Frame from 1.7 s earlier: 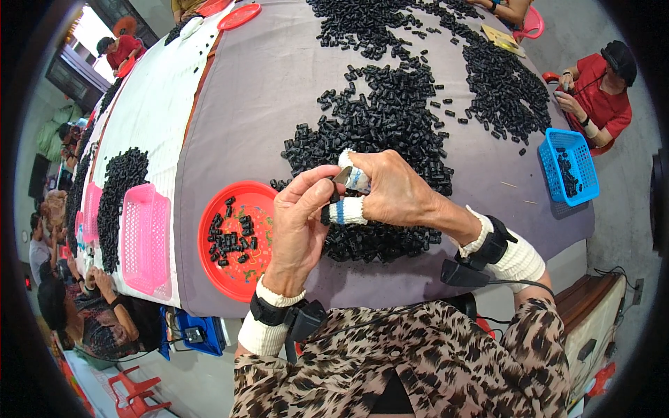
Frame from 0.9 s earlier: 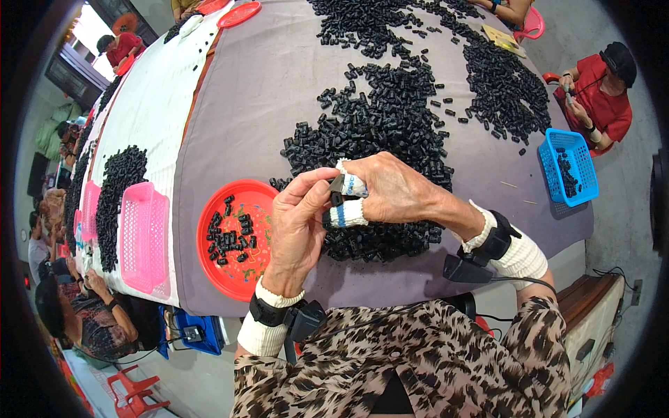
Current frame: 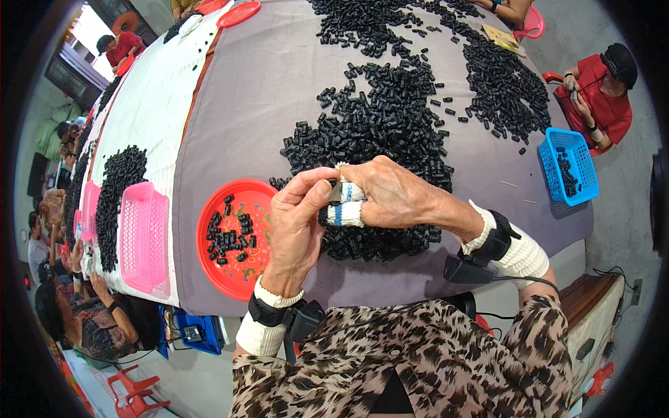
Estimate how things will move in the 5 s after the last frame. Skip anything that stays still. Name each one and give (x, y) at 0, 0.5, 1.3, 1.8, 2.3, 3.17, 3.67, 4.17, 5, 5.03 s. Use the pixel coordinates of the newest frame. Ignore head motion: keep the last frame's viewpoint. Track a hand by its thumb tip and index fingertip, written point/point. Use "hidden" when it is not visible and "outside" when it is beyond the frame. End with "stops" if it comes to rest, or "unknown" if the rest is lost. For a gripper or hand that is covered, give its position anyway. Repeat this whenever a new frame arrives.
small metal trimming knife: (337, 191) (339, 176) (387, 141) (393, 158) (383, 157) (374, 177) (372, 165) (363, 176) (357, 184) (357, 182)
small black plastic part: (330, 192) (323, 190) (241, 214) stops
small black plastic part: hidden hidden hidden hidden (345, 182) (332, 186) (336, 181) (326, 177) (326, 190) (326, 189)
left hand: (321, 182)/(332, 170) (314, 189)/(322, 170) (349, 200)/(341, 199) (355, 196)/(348, 187) (344, 190)/(341, 179) (317, 184)/(324, 169) (327, 189)/(330, 170) (313, 174)/(323, 161) (313, 182)/(322, 167) (313, 181)/(322, 166)
right hand: (346, 208)/(355, 191) (331, 211)/(346, 183) (380, 160)/(395, 165) (390, 176)/(397, 179) (369, 182)/(373, 177) (344, 195)/(341, 173) (344, 185)/(346, 165) (335, 199)/(334, 157) (335, 200)/(336, 168) (334, 200)/(334, 168)

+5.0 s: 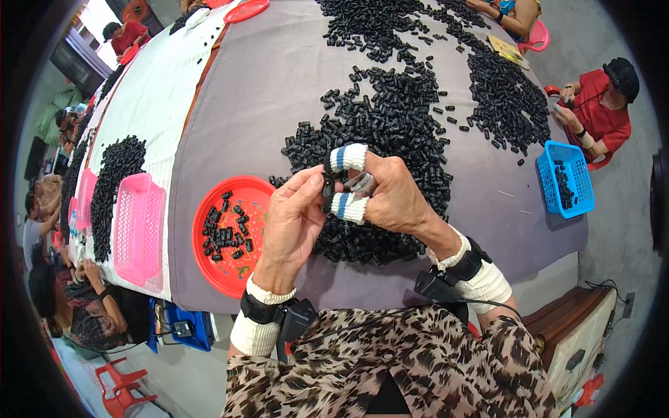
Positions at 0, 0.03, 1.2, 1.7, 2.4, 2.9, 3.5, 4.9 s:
small metal trimming knife: (360, 183) (360, 181) (331, 180) (328, 188) (337, 177) (335, 182) (339, 176) (332, 170)
right hand: (336, 198)/(339, 166) (336, 198)/(338, 166) (328, 220)/(343, 191) (326, 212)/(347, 186) (334, 215)/(352, 198) (334, 214)/(348, 200) (333, 217)/(348, 196) (328, 201)/(341, 184)

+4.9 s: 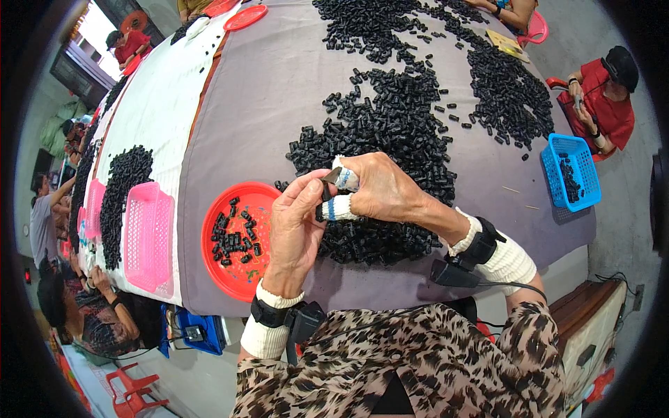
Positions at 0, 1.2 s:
small metal trimming knife: (333, 176) (387, 162)
small black plastic part: (324, 191) (338, 180)
left hand: (317, 185)/(324, 172) (332, 179)/(336, 169)
right hand: (331, 207)/(343, 189) (374, 186)/(385, 184)

